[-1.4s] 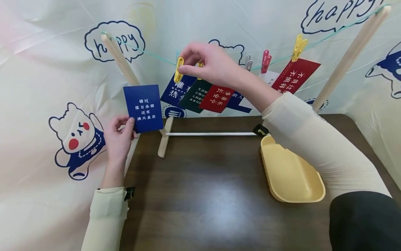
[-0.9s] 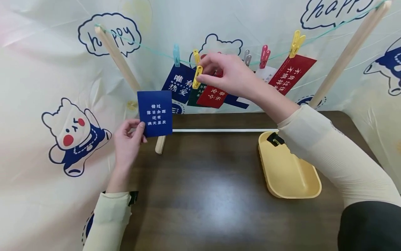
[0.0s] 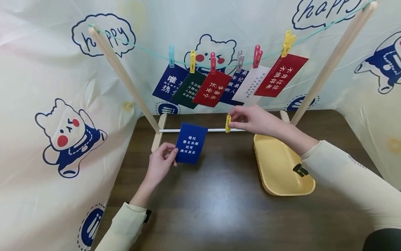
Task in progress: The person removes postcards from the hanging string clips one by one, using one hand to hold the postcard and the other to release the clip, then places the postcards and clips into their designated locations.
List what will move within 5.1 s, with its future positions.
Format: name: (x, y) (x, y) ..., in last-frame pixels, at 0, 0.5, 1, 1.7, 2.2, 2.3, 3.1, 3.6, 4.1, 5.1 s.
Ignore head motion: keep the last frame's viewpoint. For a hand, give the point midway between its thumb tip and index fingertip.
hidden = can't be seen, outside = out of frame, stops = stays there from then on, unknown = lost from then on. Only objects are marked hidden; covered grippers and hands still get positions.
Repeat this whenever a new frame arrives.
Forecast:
blue postcard with small white text: (190, 144) (209, 161) (216, 172) (215, 177) (213, 177) stops
yellow clothespin: (228, 124) (246, 147) (263, 154) (280, 167) (282, 173) stops
left hand: (171, 149) (190, 164) (198, 173) (199, 180) (200, 184) (199, 184) (200, 184) (196, 184) (184, 159) (151, 89)
right hand: (223, 123) (240, 146) (257, 153) (270, 165) (275, 171) (274, 171) (270, 167) (261, 154) (245, 120) (169, 48)

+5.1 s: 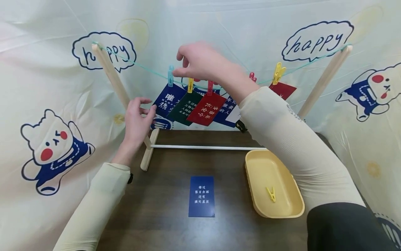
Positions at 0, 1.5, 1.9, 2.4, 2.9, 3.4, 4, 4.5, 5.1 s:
blue postcard with large white characters: (168, 101) (168, 101) (165, 101) (155, 106) (152, 111) (157, 114) (184, 144) (200, 170) (204, 189)
light blue clothespin: (170, 76) (168, 75) (168, 68) (170, 64) (180, 62) (202, 81) (236, 133) (254, 154) (265, 169)
left hand: (147, 104) (148, 104) (142, 105) (135, 112) (133, 120) (138, 125) (164, 150) (181, 173) (187, 192)
right hand: (169, 66) (162, 68) (162, 61) (165, 56) (177, 57) (201, 77) (235, 132) (252, 155) (261, 169)

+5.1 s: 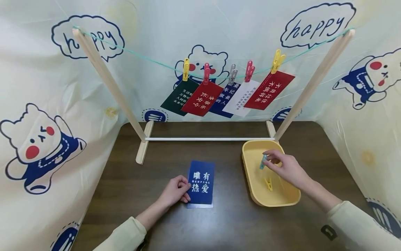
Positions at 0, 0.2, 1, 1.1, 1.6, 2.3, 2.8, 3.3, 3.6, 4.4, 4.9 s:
light blue clothespin: (264, 162) (269, 167) (281, 186) stops
left hand: (184, 187) (185, 189) (185, 192) (185, 192) (184, 193) (186, 192) (182, 161) (170, 119) (161, 98) stops
right hand: (258, 161) (262, 164) (275, 180) (274, 181) (268, 179) (261, 154) (242, 131) (212, 94) (192, 69) (179, 64) (180, 63)

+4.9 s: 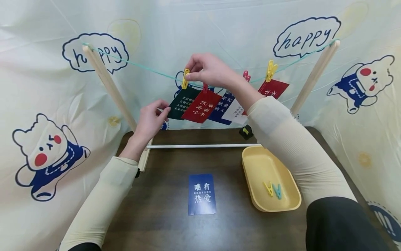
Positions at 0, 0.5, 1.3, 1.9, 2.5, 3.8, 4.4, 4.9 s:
dark green postcard: (182, 103) (179, 105) (167, 114) (166, 129) (178, 148) (202, 190) stops
yellow clothespin: (185, 79) (186, 75) (189, 69) (198, 73) (235, 112) (263, 179) (268, 194) (263, 194)
left hand: (164, 108) (160, 111) (148, 123) (149, 138) (159, 157) (185, 197) stops
right hand: (180, 73) (182, 69) (186, 63) (197, 70) (232, 113) (257, 177) (263, 191) (263, 190)

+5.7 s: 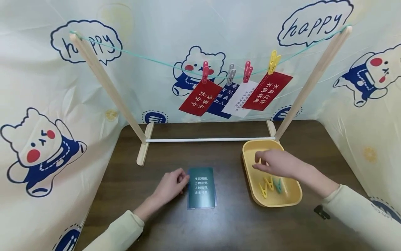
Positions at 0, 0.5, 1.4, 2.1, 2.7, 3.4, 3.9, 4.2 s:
red postcard with white text: (200, 98) (200, 98) (203, 98) (202, 98) (201, 99) (197, 105) (191, 117) (190, 124)
red clothespin: (205, 73) (205, 73) (206, 72) (206, 72) (206, 70) (209, 61) (218, 61) (223, 74)
left hand: (182, 180) (182, 133) (186, 100) (183, 100) (182, 102) (178, 108) (171, 121) (172, 127)
right hand: (249, 168) (230, 126) (198, 66) (199, 68) (200, 64) (204, 54) (216, 56) (221, 69)

